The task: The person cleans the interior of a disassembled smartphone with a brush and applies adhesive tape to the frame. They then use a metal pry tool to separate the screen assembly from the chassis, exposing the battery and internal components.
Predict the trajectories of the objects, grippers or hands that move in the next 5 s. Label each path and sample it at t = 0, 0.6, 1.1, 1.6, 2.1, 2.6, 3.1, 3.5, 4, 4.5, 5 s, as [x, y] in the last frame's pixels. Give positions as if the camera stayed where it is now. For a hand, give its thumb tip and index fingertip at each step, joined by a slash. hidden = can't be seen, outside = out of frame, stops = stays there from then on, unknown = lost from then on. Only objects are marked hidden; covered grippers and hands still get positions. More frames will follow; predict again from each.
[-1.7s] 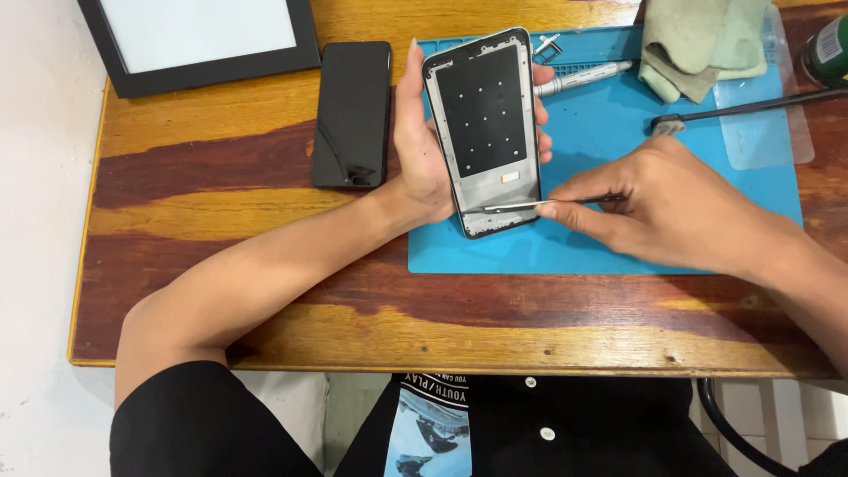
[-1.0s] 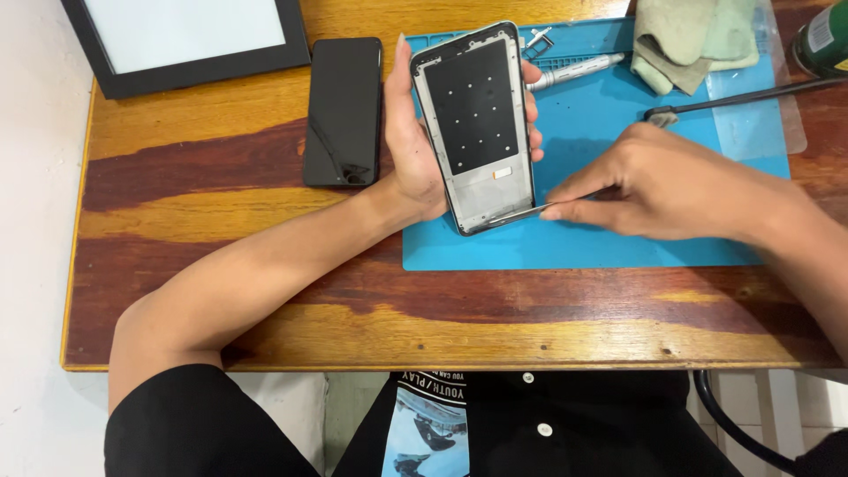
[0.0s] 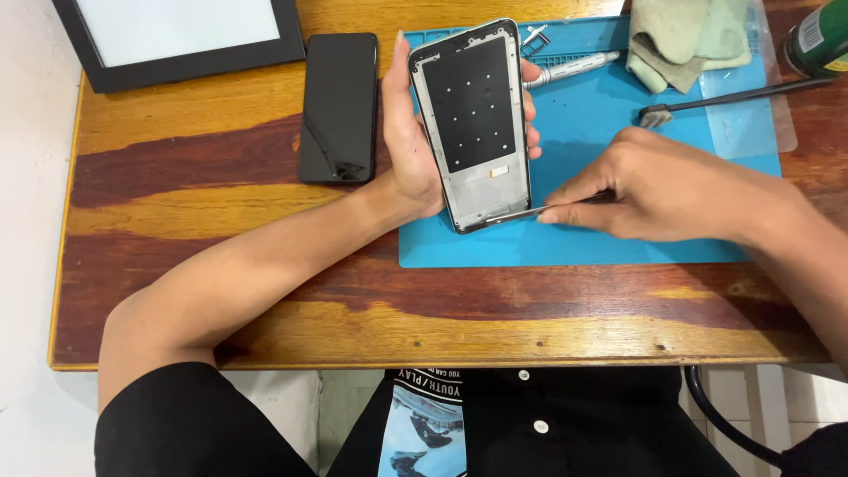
disassembled smartphone chassis: [470, 126] [471, 126] [477, 129] [478, 131] [491, 149] [550, 127] [552, 123] [555, 121] [556, 121] [563, 123] [549, 134]
metal pry tool: [546, 208] [546, 209] [545, 168] [611, 122] [655, 90] [708, 36] [779, 57] [761, 67] [738, 52] [702, 67] [670, 81]
left hand: [393, 43]/[529, 79] [391, 43]/[530, 78] [399, 46]/[535, 82] [398, 47]/[534, 74] [417, 69]/[511, 95] [537, 121]/[531, 76] [547, 136]/[532, 78] [548, 142]/[540, 65] [496, 105]/[530, 56] [481, 75]/[534, 65] [538, 138]/[528, 79]
right hand: [548, 229]/[534, 210] [544, 231]/[544, 217] [555, 181]/[575, 181] [628, 132]/[623, 115] [670, 105]/[640, 102] [681, 78]/[655, 27] [673, 101]/[707, 3] [697, 71]/outside [712, 34]/outside [677, 32]/[673, 52] [618, 115]/[601, 113]

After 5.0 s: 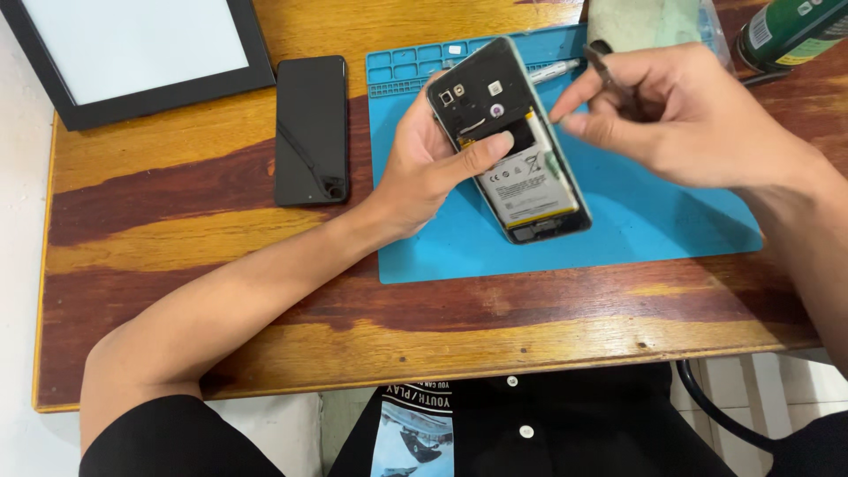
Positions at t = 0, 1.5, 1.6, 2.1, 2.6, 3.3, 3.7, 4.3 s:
disassembled smartphone chassis: [510, 143] [498, 182] [497, 183] [491, 181] stops
metal pry tool: [617, 87] [569, 156] [566, 157] [555, 160] [557, 152] [565, 150] [563, 195] [561, 208]
left hand: [499, 149]/[486, 91] [493, 197]/[485, 134] [491, 197]/[491, 128] [482, 186]/[487, 125] [485, 172]/[492, 115] [504, 194]/[492, 114] [496, 202]/[487, 110] [496, 201]/[487, 112]
right hand: [572, 122]/[557, 121] [524, 200]/[526, 211] [524, 201]/[526, 212] [522, 211]/[536, 225] [527, 196]/[543, 212] [536, 198]/[546, 212] [532, 223]/[562, 251] [530, 226]/[567, 250]

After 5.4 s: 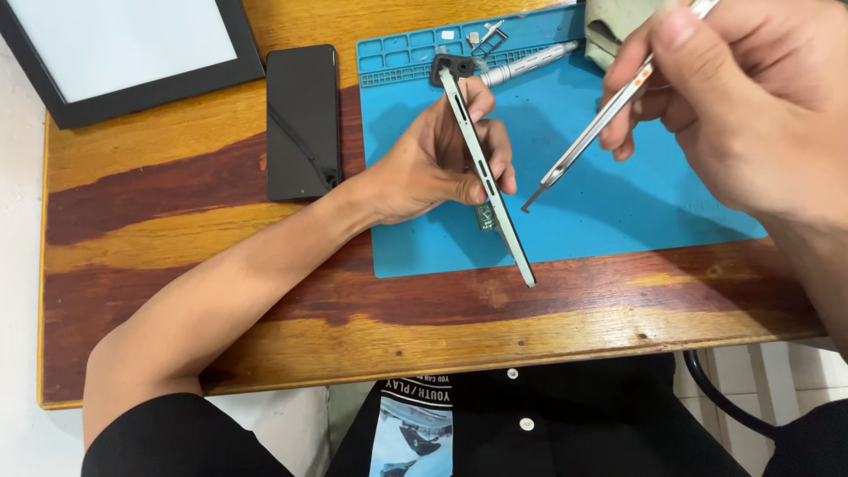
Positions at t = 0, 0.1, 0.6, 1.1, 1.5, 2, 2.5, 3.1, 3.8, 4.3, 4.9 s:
disassembled smartphone chassis: [486, 176] [489, 175] [489, 174] [487, 173] [489, 173] [492, 168] [491, 166] [466, 111] [418, 125] [422, 127] [427, 132]
metal pry tool: [625, 95] [619, 95] [617, 92] [615, 87] [614, 99] [604, 99] [595, 90] [611, 83] [563, 155] [551, 219] [547, 233]
left hand: [489, 199]/[476, 127] [490, 199]/[476, 124] [489, 197]/[476, 120] [488, 197]/[478, 119] [489, 196]/[488, 112] [491, 187]/[489, 100] [488, 190]/[488, 102] [479, 124]/[469, 59] [427, 82]/[435, 78] [414, 64]/[456, 77] [429, 74]/[459, 78]
right hand: [673, 28]/[627, 85] [657, 38]/[617, 87] [650, 31]/[609, 84] [649, 28]/[603, 83] [629, 50]/[596, 96] [579, 124]/[570, 117] [568, 130]/[550, 144] [564, 98]/[535, 132] [488, 164]/[453, 174] [474, 193]/[475, 234] [473, 202]/[477, 232]

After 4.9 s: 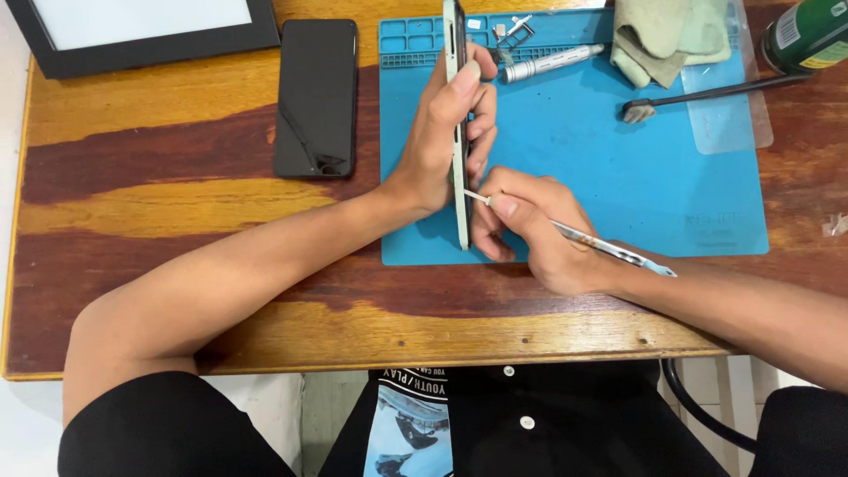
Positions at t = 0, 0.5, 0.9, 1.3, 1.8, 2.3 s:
disassembled smartphone chassis: [458, 123] [450, 128] [462, 133] [439, 123] [427, 113] [438, 109]
metal pry tool: [570, 232] [548, 261] [586, 219] [578, 216] [539, 208] [518, 198]
left hand: [471, 64]/[494, 73] [451, 72]/[482, 79] [459, 99]/[502, 87] [433, 72]/[463, 70] [392, 45]/[455, 68] [439, 43]/[444, 80]
right hand: [501, 196]/[496, 227] [488, 214]/[488, 237] [477, 209]/[482, 239] [482, 184]/[478, 199] [634, 239]/[486, 168] [500, 214]/[480, 224]

